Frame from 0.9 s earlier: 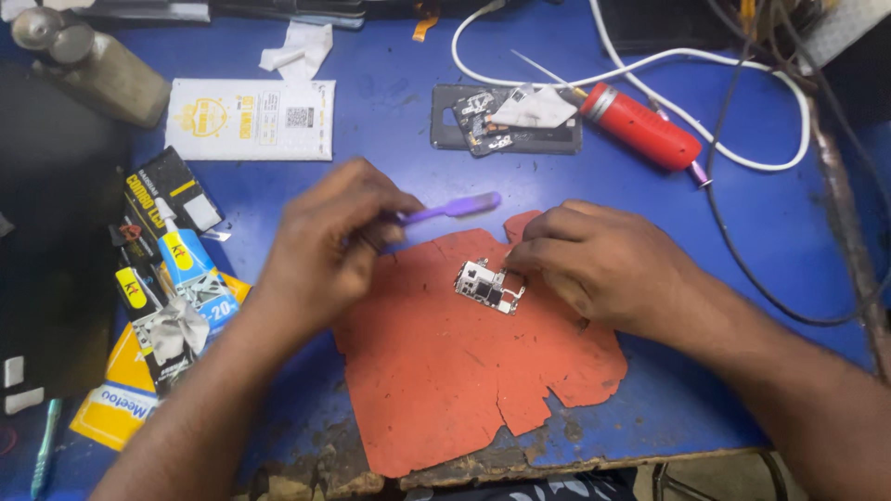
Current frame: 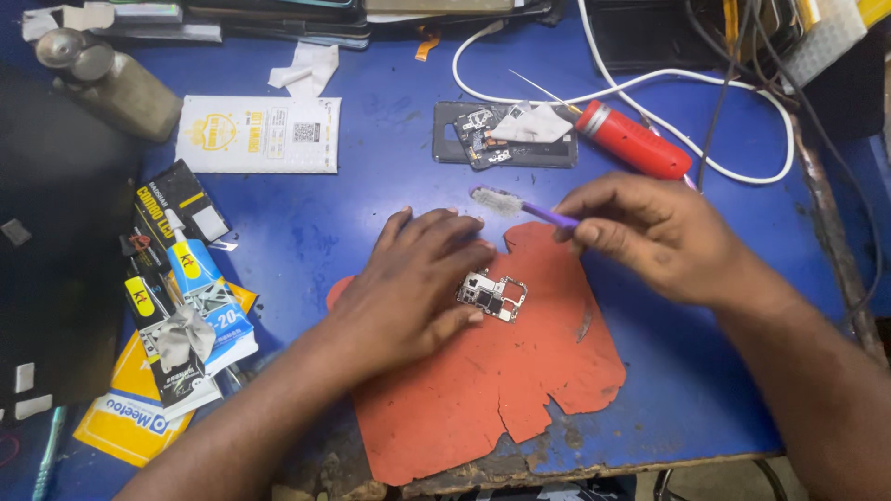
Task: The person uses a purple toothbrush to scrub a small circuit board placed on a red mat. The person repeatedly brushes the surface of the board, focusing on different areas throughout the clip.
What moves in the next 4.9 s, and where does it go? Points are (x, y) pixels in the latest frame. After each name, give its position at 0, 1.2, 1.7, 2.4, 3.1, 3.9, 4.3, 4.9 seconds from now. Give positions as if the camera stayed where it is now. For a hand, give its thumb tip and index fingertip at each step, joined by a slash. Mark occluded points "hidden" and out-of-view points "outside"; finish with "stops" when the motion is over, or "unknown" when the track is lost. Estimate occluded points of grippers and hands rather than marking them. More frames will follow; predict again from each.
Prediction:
purple toothbrush: (551, 217) (537, 297) (510, 313) (537, 322) (522, 311) (517, 313) (536, 302) (526, 309)
small circuit board: (491, 295) (481, 310) stops
left hand: (475, 319)/(485, 255) (421, 296)/(455, 294) (434, 296)/(455, 295) (424, 294)/(454, 294) (428, 296)/(455, 294) (422, 295)/(460, 291) stops
right hand: (590, 235)/(569, 219) (572, 321)/(558, 313) (574, 330)/(553, 312) (579, 344)/(565, 331) (562, 329)/(557, 317) (564, 331)/(551, 310) (573, 319)/(562, 307) (569, 327)/(562, 310)

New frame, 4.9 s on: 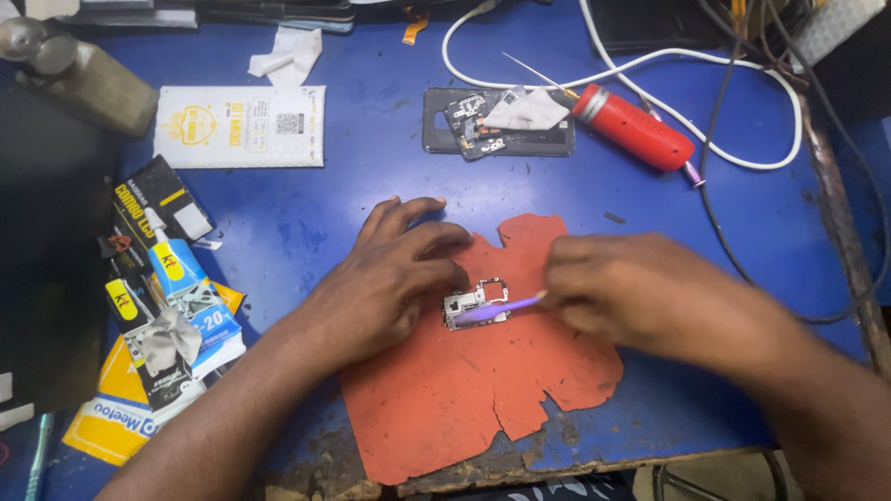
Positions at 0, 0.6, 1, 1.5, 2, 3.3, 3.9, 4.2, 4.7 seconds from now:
purple toothbrush: (523, 303) (512, 300) (529, 278) (499, 292) (524, 282) (498, 300) (503, 294) (511, 290) (514, 295)
right hand: (568, 322)/(561, 304) (564, 315)/(561, 298) (555, 299)/(554, 282) (540, 308)/(549, 293) (556, 300)/(551, 283) (549, 324)/(543, 306) (538, 319)/(537, 300) (541, 312)/(534, 294) (564, 313)/(560, 299)

